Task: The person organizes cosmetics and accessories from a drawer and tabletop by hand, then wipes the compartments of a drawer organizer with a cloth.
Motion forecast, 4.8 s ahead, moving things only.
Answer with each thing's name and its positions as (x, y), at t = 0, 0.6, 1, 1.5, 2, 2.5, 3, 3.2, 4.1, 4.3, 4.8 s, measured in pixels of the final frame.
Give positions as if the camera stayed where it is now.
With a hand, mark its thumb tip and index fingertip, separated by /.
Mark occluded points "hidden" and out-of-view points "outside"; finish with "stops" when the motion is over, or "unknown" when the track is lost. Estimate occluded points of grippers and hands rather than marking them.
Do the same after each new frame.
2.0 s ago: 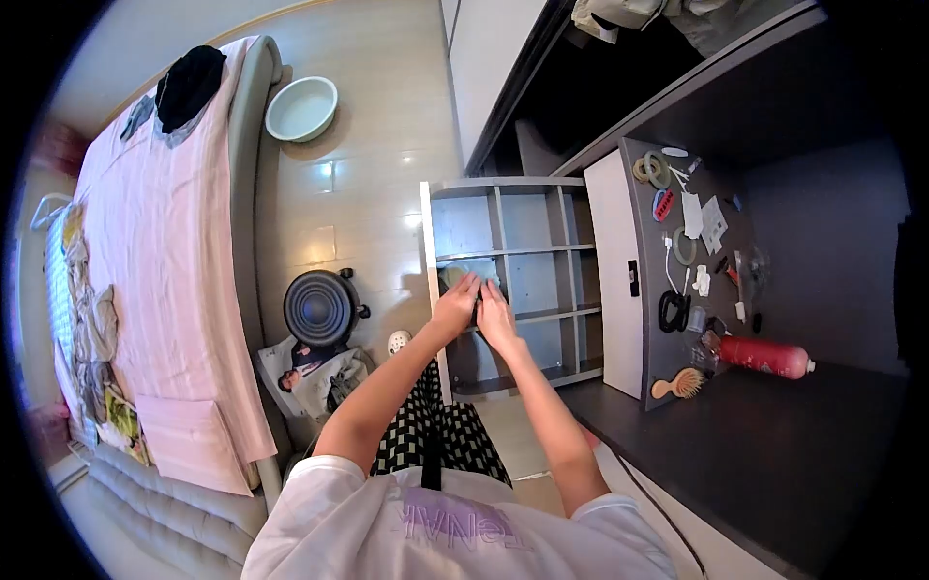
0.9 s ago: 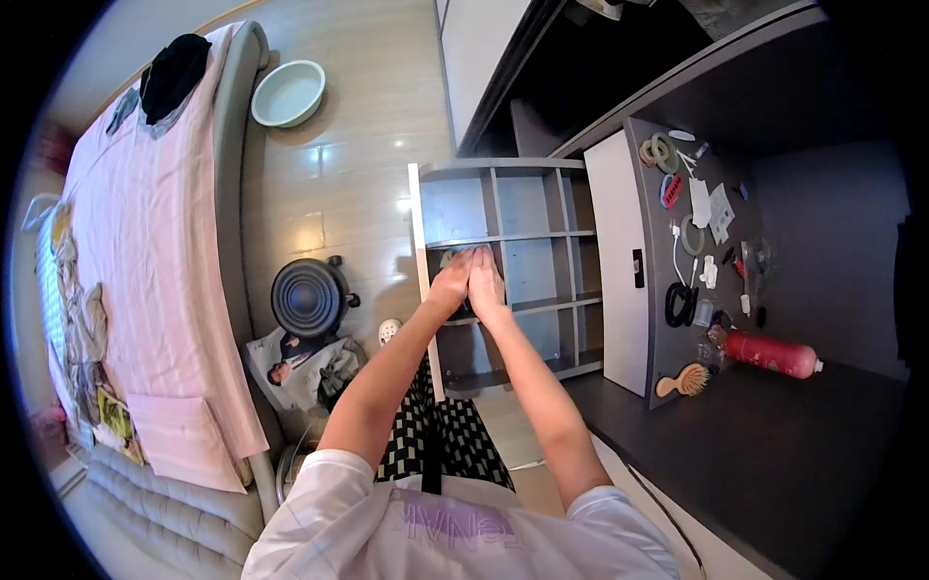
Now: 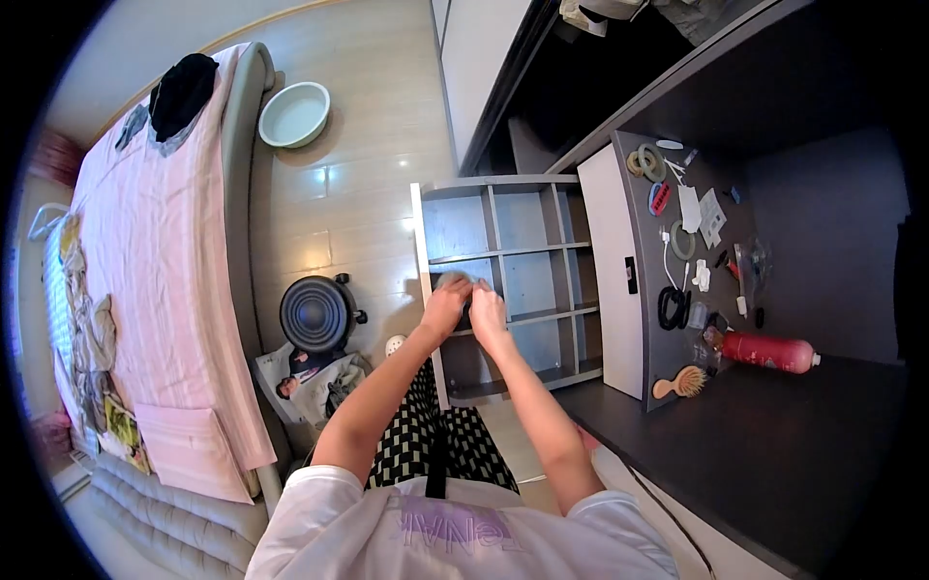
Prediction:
light blue-green cleaning cloth: (454, 281) (459, 275) (460, 283) (459, 300) (466, 270) (462, 289) (460, 308) (461, 313) (429, 291) (430, 290) (417, 262)
left hand: (463, 297)/(471, 285) (459, 287)/(462, 270) (453, 299)/(453, 283) (453, 312)/(453, 310) (462, 289)/(470, 272) (460, 306)/(465, 299) (453, 319)/(452, 319) (453, 321)/(452, 319) (424, 284)/(427, 283) (412, 294)/(422, 280) (390, 280)/(391, 259)
right hand: (478, 302)/(477, 298) (471, 281)/(471, 271) (463, 296)/(460, 292) (472, 300)/(466, 298) (473, 278)/(474, 267) (474, 300)/(474, 303) (471, 308)/(470, 309) (470, 309)/(469, 310) (441, 290)/(432, 289) (441, 284)/(430, 282) (449, 254)/(437, 245)

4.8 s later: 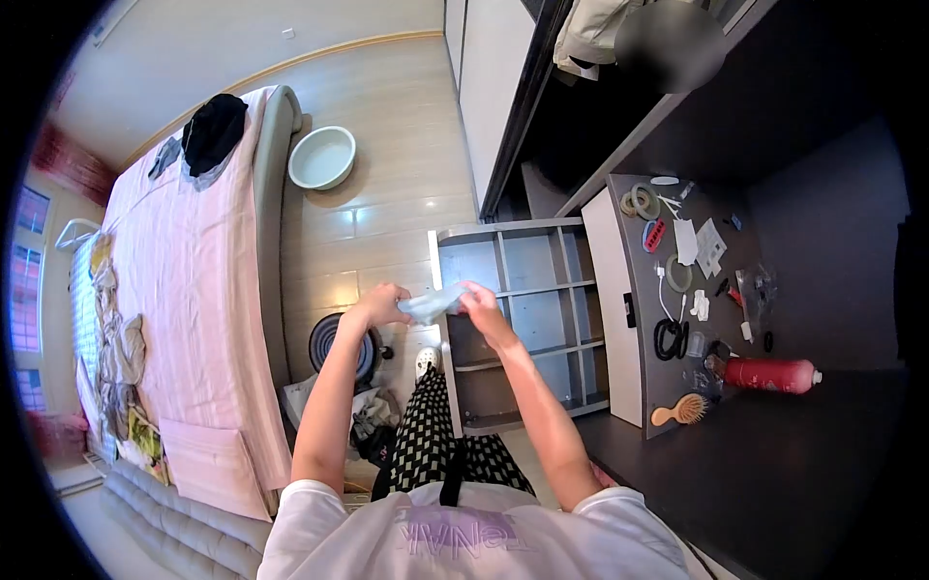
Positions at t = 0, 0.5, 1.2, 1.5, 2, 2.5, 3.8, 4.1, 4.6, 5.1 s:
light blue-green cleaning cloth: (431, 303) (472, 273) (476, 254) (473, 258) (473, 277) (467, 289) (511, 283) (569, 356) (553, 373) (553, 373)
left hand: (408, 319)/(409, 300) (451, 268)/(451, 251) (465, 268)/(467, 251) (464, 271)/(464, 252) (462, 290)/(458, 291) (457, 295)/(455, 297) (499, 272)/(502, 266) (491, 308)/(491, 294) (495, 302)/(493, 298) (496, 302)/(496, 296)
right hand: (459, 296)/(449, 288) (506, 259)/(507, 246) (476, 266)/(479, 245) (476, 271)/(478, 251) (474, 285)/(475, 285) (470, 288)/(474, 285) (532, 283)/(532, 281) (580, 372)/(581, 370) (530, 383)/(535, 387) (521, 389)/(524, 388)

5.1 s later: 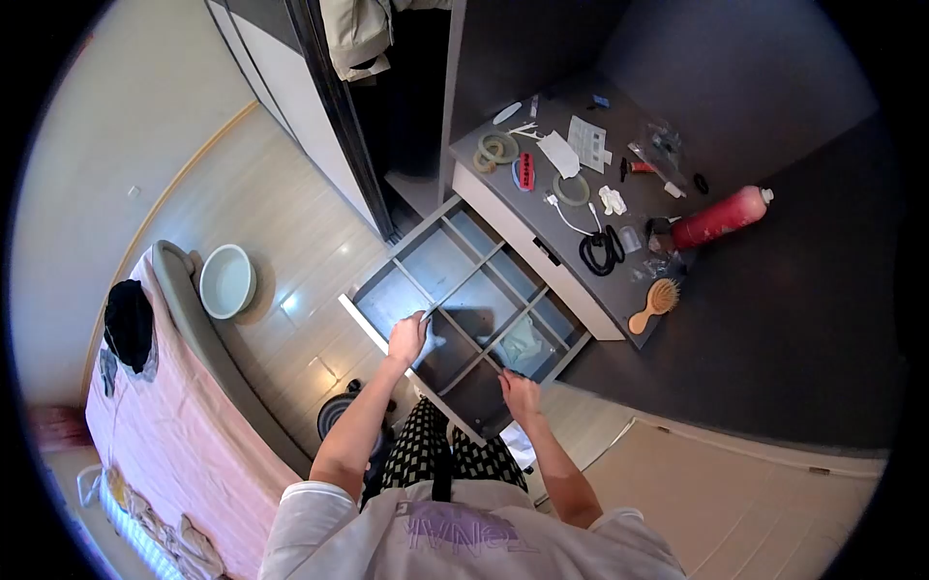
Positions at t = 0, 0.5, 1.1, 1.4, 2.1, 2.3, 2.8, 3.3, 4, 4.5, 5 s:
light blue-green cleaning cloth: (523, 344) (523, 344) (523, 344) (523, 344) (523, 344) (523, 344) (521, 336) (516, 342) (511, 362) (525, 332) (536, 344)
left hand: (428, 321)/(425, 315) (423, 314)/(422, 308) (415, 291)/(419, 289) (415, 288)/(418, 287) (416, 289)/(418, 289) (418, 290)/(418, 290) (469, 315)/(471, 303) (497, 348)/(499, 330) (494, 352)/(496, 330) (511, 373)/(495, 330) (510, 384)/(496, 333)
right hand: (501, 377)/(505, 373) (501, 376)/(503, 368) (501, 373)/(502, 367) (501, 374)/(503, 369) (500, 373)/(504, 370) (499, 373)/(503, 368) (519, 344)/(525, 330) (514, 346)/(512, 332) (511, 363)/(501, 359) (518, 340)/(516, 331) (530, 354)/(532, 353)

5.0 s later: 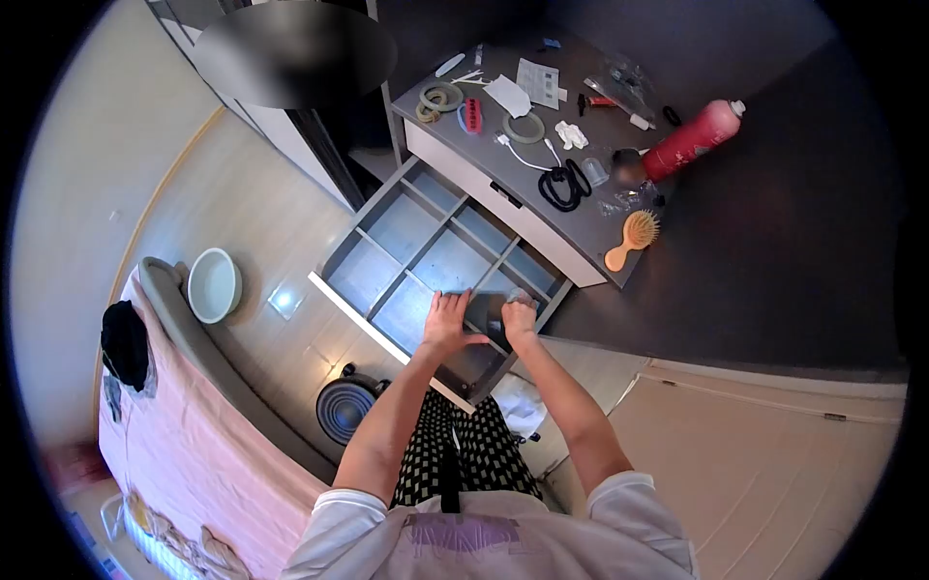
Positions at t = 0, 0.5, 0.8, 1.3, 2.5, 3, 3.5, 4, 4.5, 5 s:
light blue-green cleaning cloth: (517, 300) (505, 321) (498, 325) (474, 283) (457, 243) (451, 262) (444, 292) (443, 298) (447, 295) (594, 218)
left hand: (489, 342)/(468, 289) (485, 342)/(466, 289) (485, 343)/(464, 289) (475, 300)/(461, 265) (452, 256)/(457, 241) (445, 263)/(447, 262) (437, 284)/(438, 283) (433, 292)/(435, 290) (429, 277)/(424, 278) (590, 226)/(592, 218)
right hand: (511, 310)/(513, 309) (511, 315)/(509, 318) (499, 333)/(493, 327) (483, 288)/(482, 275) (463, 264)/(461, 250) (456, 272)/(453, 268) (446, 297)/(444, 293) (440, 302)/(439, 305) (463, 295)/(451, 287) (599, 231)/(605, 219)

